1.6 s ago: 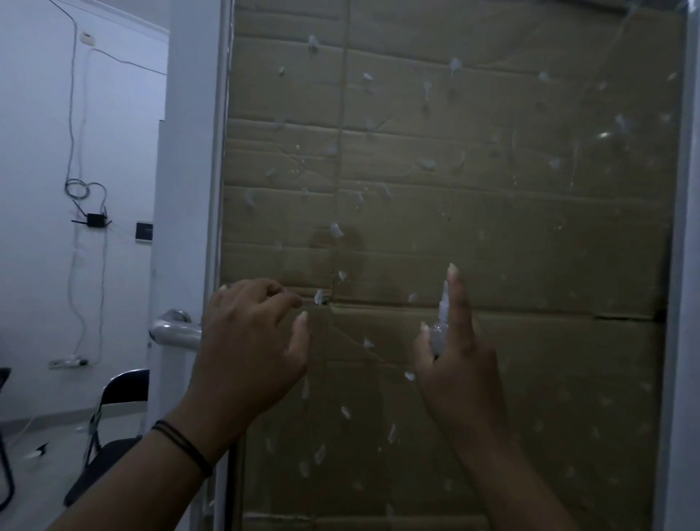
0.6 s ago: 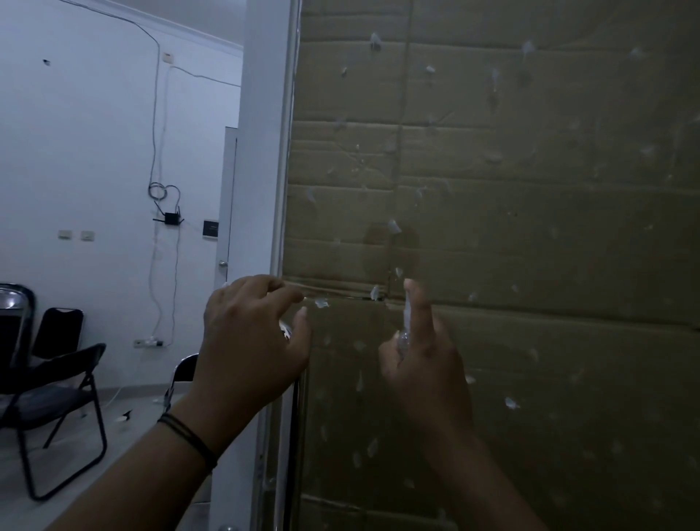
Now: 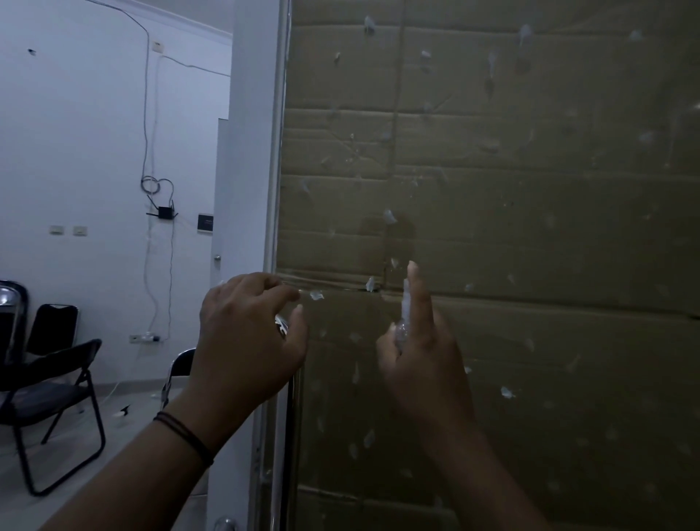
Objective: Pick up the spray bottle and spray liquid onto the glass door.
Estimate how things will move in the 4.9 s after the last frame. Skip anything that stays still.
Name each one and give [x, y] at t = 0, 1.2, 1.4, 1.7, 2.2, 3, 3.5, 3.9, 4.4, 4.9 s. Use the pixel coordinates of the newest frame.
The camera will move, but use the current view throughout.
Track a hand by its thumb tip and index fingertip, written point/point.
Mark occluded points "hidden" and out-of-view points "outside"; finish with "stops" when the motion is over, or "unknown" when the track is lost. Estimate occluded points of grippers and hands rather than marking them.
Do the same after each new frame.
small clear spray bottle: [404, 332] [445, 430] [453, 445] [468, 480] [451, 504] [371, 439] [398, 442] [420, 442] [451, 426] [529, 447]
left hand: [300, 312]/[296, 301] [371, 416]/[365, 356] [439, 479]/[422, 395] [487, 527]/[447, 422] [469, 515]/[454, 432] [384, 422]/[375, 384] [409, 430]/[402, 383] [430, 426]/[427, 383] [462, 408]/[460, 369] [535, 429]/[530, 382]
right hand: [384, 333]/[407, 259] [420, 415]/[454, 354] [426, 434]/[462, 369] [436, 483]/[475, 389] [442, 508]/[457, 429] [506, 452]/[495, 441] [521, 462]/[506, 451] [542, 470]/[525, 466] [573, 456]/[564, 442] [677, 489]/[654, 481]

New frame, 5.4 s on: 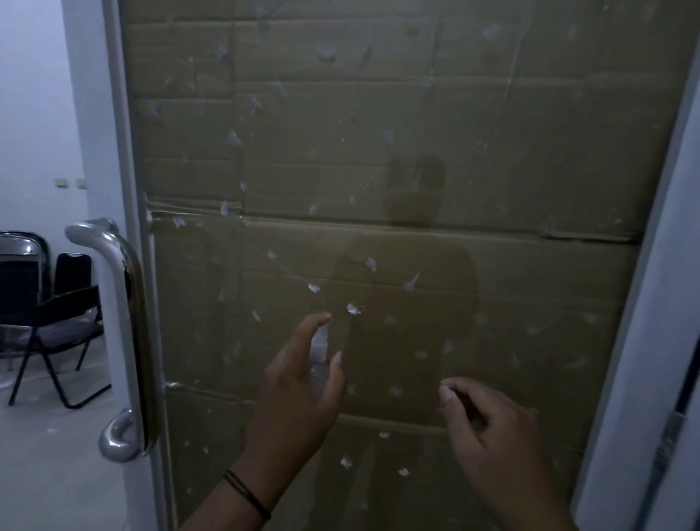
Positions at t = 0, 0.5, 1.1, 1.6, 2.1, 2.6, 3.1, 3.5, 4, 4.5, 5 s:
small clear spray bottle: [318, 369] [347, 377] [363, 380] [331, 367] [406, 368] [494, 399] [582, 437] [615, 449] [602, 459] [525, 462] [500, 462]
left hand: [339, 358]/[333, 317] [369, 367]/[366, 325] [378, 367]/[375, 327] [344, 350]/[331, 314] [427, 354]/[419, 310] [515, 394]/[515, 346] [608, 433]/[608, 382] [639, 448]/[644, 397] [629, 454]/[633, 400] [545, 456]/[541, 411] [518, 454]/[533, 426]
right hand: [441, 395]/[436, 392] [460, 395]/[455, 395] [477, 399]/[470, 398] [475, 400]/[468, 399] [513, 394]/[503, 394] [588, 421]/[571, 416] [669, 445]/[652, 452] [693, 452]/[673, 457] [682, 459]/[664, 460] [623, 456]/[612, 465] [517, 522]/[535, 427]

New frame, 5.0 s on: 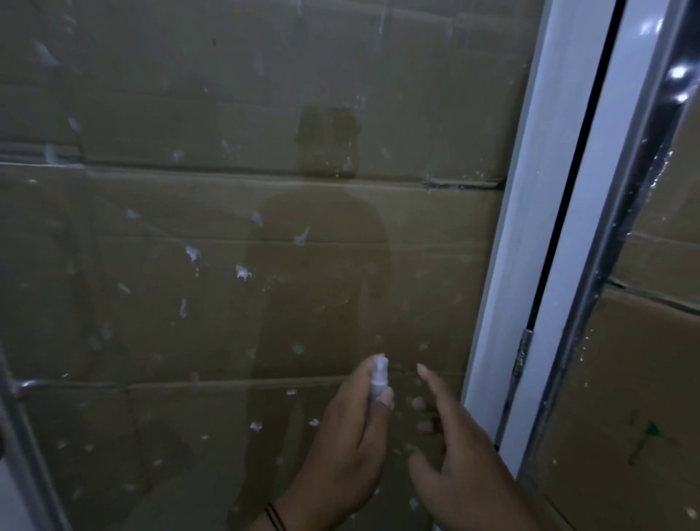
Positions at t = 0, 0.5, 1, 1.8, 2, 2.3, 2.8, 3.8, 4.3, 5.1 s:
small clear spray bottle: [376, 396] [418, 436] [495, 446] [503, 463] [496, 461] [435, 456] [335, 450] [229, 456] [155, 450] [96, 440]
left hand: [393, 386]/[404, 358] [405, 437]/[390, 378] [354, 417]/[358, 404] [344, 428]/[346, 419] [334, 428]/[336, 420] [280, 425]/[288, 399] [176, 425]/[196, 403] [72, 438]/[99, 423] [39, 435]/[62, 422] [4, 435]/[27, 421]
right hand: [392, 445]/[406, 359] [382, 448]/[427, 373] [465, 434]/[506, 386] [476, 451]/[503, 409] [467, 448]/[511, 398] [410, 438]/[438, 387] [319, 440]/[342, 391] [214, 446]/[240, 391] [158, 441]/[161, 376] [101, 436]/[101, 364]

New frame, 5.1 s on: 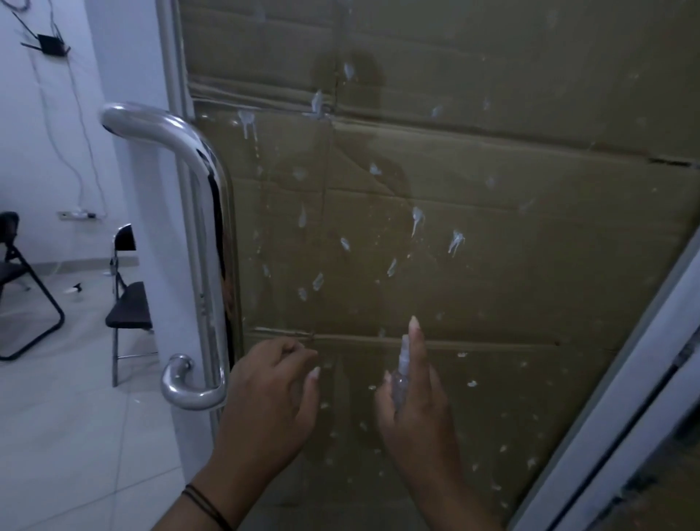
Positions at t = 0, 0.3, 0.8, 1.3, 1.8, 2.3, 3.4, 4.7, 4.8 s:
small clear spray bottle: [400, 383] [361, 363] [346, 410] [325, 448] [352, 457] [403, 469] [496, 475] [634, 469] [640, 471]
left hand: [312, 371]/[313, 361] [282, 375]/[287, 361] [246, 395]/[249, 383] [239, 438]/[240, 420] [255, 444]/[260, 436] [309, 442]/[314, 435] [418, 458]/[413, 449] [538, 457]/[522, 451] [553, 455]/[537, 449]
right hand: [381, 380]/[407, 315] [345, 359]/[356, 305] [327, 408]/[342, 349] [306, 460]/[319, 398] [334, 463]/[344, 402] [385, 470]/[396, 425] [479, 472]/[483, 428] [611, 459]/[625, 418] [620, 459]/[626, 422]

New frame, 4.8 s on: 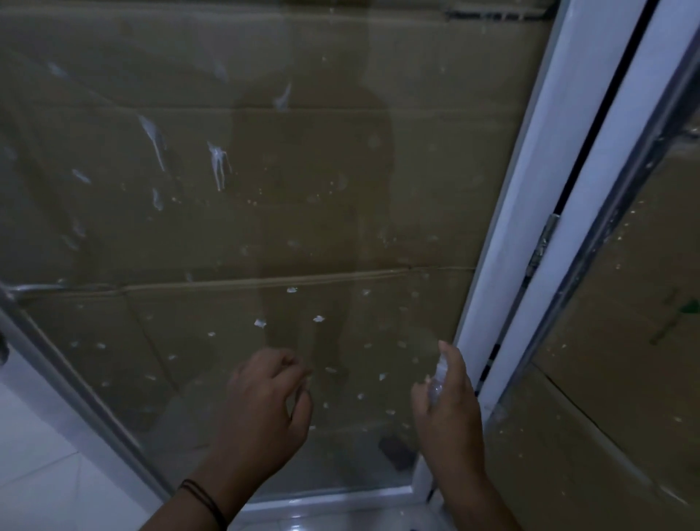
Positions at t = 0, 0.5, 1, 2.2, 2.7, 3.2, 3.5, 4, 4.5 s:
small clear spray bottle: [437, 389] [487, 406] [496, 424] [348, 456] [291, 497] outside outside [144, 491] [146, 461]
left hand: [304, 385]/[309, 380] [347, 390]/[349, 386] [347, 407]/[349, 403] [294, 488]/[291, 434] unknown
right hand: [421, 379]/[436, 341] [472, 398]/[492, 356] [477, 411]/[505, 374] [334, 441]/[352, 411] [274, 493]/[286, 457] outside/[248, 494] [230, 528]/[238, 487] [213, 481]/[213, 447] [245, 439]/[244, 420]

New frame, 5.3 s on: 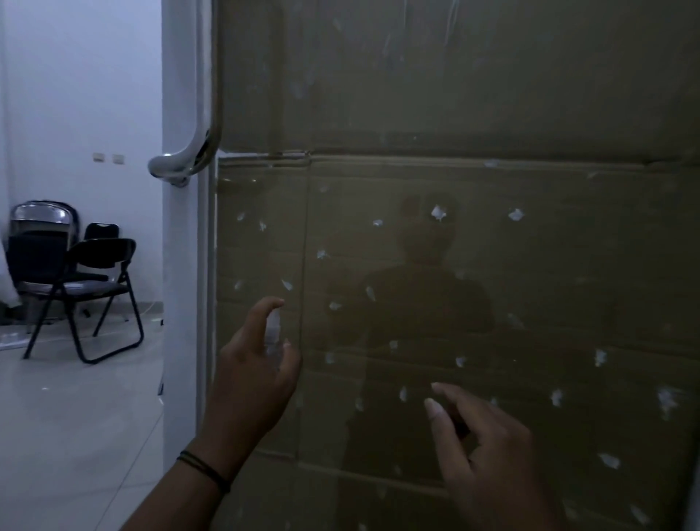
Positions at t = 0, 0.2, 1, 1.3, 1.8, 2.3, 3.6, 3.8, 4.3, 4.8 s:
small clear spray bottle: [273, 348] [297, 355] [368, 391] [401, 409] [470, 458] [535, 491] outside outside outside outside
left hand: [288, 343]/[288, 303] [313, 353]/[311, 311] [382, 388]/[382, 340] [416, 405]/[418, 343] [486, 452]/[489, 394] [549, 491]/[554, 433] outside outside outside outside
right hand: [424, 410]/[419, 390] [444, 419]/[439, 400] [500, 441]/[496, 429] [526, 452]/[520, 437] [579, 472]/[567, 454] [645, 489]/[622, 460] outside outside outside outside

